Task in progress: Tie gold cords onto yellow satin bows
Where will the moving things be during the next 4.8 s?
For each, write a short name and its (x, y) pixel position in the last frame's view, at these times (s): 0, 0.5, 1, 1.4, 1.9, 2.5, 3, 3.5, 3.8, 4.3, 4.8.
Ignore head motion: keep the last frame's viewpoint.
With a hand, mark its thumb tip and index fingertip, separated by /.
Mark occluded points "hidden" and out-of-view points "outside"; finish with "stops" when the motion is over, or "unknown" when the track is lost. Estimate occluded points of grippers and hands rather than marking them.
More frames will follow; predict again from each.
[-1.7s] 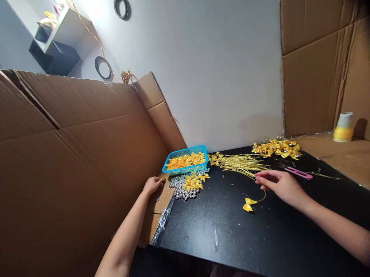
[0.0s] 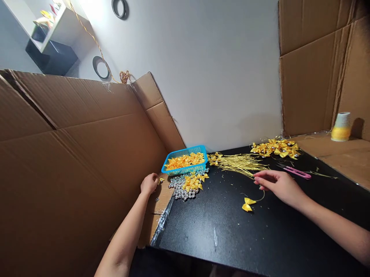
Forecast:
yellow satin bow with gold cord: (248, 205) (249, 205) (247, 205) (247, 205) (248, 203) (247, 203) (247, 203) (247, 203) (248, 203) (255, 202) (259, 203)
small silver bell: hidden hidden hidden hidden (240, 175) (241, 182) (242, 182) (243, 181) (243, 180) (244, 191) (250, 196)
yellow satin bow with silver bell: (158, 181) (153, 189) stops
left hand: (159, 178)/(158, 175) (152, 187)/(150, 184) (173, 185)/(170, 183) (169, 182)/(167, 182) (238, 173)/(237, 173) (241, 180)/(240, 181) (244, 183)/(239, 184) (245, 185)/(246, 185) (239, 162)/(239, 164) (238, 153)/(236, 156) (251, 155)/(248, 159)
right hand: (253, 178)/(252, 178) (254, 178)/(252, 177) (256, 174)/(255, 174) (256, 175)/(256, 173) (249, 181)/(251, 182) (242, 189)/(245, 191) (243, 187)/(246, 190) (243, 188)/(244, 191) (244, 185)/(244, 186) (246, 193)/(247, 194) (258, 184)/(249, 180)

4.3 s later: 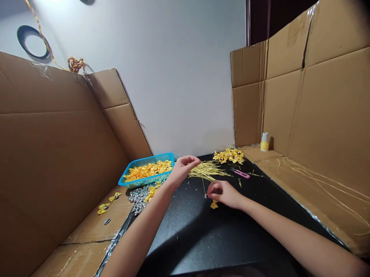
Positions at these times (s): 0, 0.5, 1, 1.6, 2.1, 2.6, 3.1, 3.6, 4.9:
yellow satin bow with gold cord: (214, 204) (217, 204) (217, 202) (218, 203) (217, 204) (219, 201) (221, 204) (215, 196) (214, 223)
small silver bell: (206, 195) (210, 199) (215, 200) (218, 200) (217, 202) (219, 206) (220, 209) (215, 201) hidden
left hand: (202, 160)/(200, 163) (211, 162)/(210, 165) (213, 155)/(211, 158) (209, 156)/(209, 158) (205, 191)/(210, 180) (222, 202)/(226, 201) (222, 204)/(227, 203) (217, 197)/(216, 191) (215, 226)/(212, 230)
right hand: (208, 197)/(208, 198) (217, 187)/(210, 185) (214, 179)/(212, 179) (208, 159)/(205, 156) (205, 161)/(205, 160) (211, 150)/(211, 150) (219, 148)/(220, 149) (244, 172)/(242, 171) (226, 228)/(222, 235)

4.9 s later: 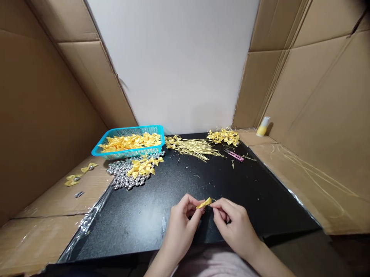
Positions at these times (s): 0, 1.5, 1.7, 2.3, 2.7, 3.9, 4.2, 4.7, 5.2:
left hand: (205, 206)/(202, 209) (204, 208)/(202, 214) (203, 210)/(202, 216) (199, 216)/(202, 218) (199, 213)/(199, 216) (199, 217)/(203, 220) (201, 219)/(205, 222) (201, 219)/(206, 224) (199, 217)/(202, 219)
right hand: (217, 208)/(211, 214) (216, 211)/(212, 219) (216, 211)/(211, 219) (213, 214)/(206, 218) (213, 215)/(208, 220) (213, 214)/(209, 219) (213, 214)/(209, 219) stops

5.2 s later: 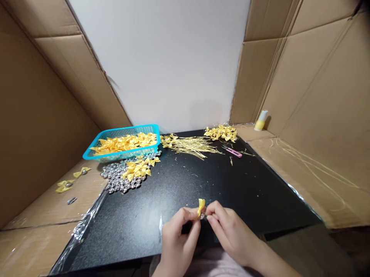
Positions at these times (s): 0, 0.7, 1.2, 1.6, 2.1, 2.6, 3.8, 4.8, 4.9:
left hand: (197, 218)/(200, 221) (198, 219)/(201, 222) (201, 220)/(206, 225) (200, 221)/(207, 224) (198, 221)/(204, 225) (197, 221)/(202, 224) (198, 216)/(198, 221) (199, 220)/(203, 224) (199, 220)/(203, 225)

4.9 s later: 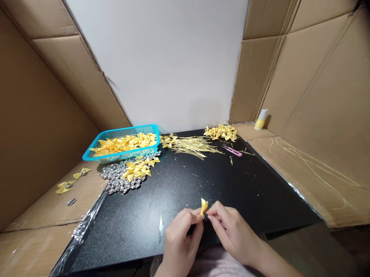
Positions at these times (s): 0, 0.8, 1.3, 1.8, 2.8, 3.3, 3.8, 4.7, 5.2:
yellow satin bow with gold cord: (203, 207) (203, 206) (205, 207) (199, 205) (192, 102) (187, 118) (197, 125) (209, 125) (214, 131)
left hand: (200, 220)/(204, 225) (198, 220)/(202, 225) (203, 222)/(212, 226) (197, 216)/(199, 220) (185, 110)/(185, 114) (187, 122)/(187, 128) (198, 129)/(200, 126) (211, 126)/(212, 121) (217, 132)/(219, 128)
right hand: (213, 217)/(210, 224) (212, 217)/(209, 224) (210, 215)/(207, 222) (206, 216)/(208, 227) (195, 95)/(194, 100) (188, 115)/(189, 118) (195, 93)/(199, 101) (215, 85)/(216, 86) (215, 85)/(217, 84)

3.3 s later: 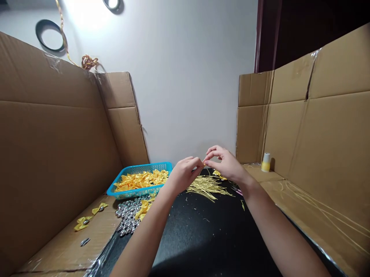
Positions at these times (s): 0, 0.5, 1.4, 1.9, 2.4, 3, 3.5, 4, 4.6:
yellow satin bow with gold cord: (203, 163) (211, 170) (221, 170) (225, 175) (233, 183) (238, 191) (236, 191) (238, 194) (230, 186)
left hand: (203, 167)/(203, 171) (212, 173)/(214, 170) (222, 171)/(223, 167) (227, 177)/(228, 172) (231, 185)/(235, 181) (237, 192)/(240, 187) (238, 191)/(239, 186) (239, 193)/(240, 190) (238, 191)/(236, 182)
right hand: (204, 161)/(205, 164) (211, 149)/(212, 152) (223, 143)/(224, 142) (223, 143)/(224, 142) (228, 139)/(230, 139) (233, 139)/(235, 138) (231, 139)/(234, 138) (227, 142)/(231, 142) (225, 143)/(228, 142)

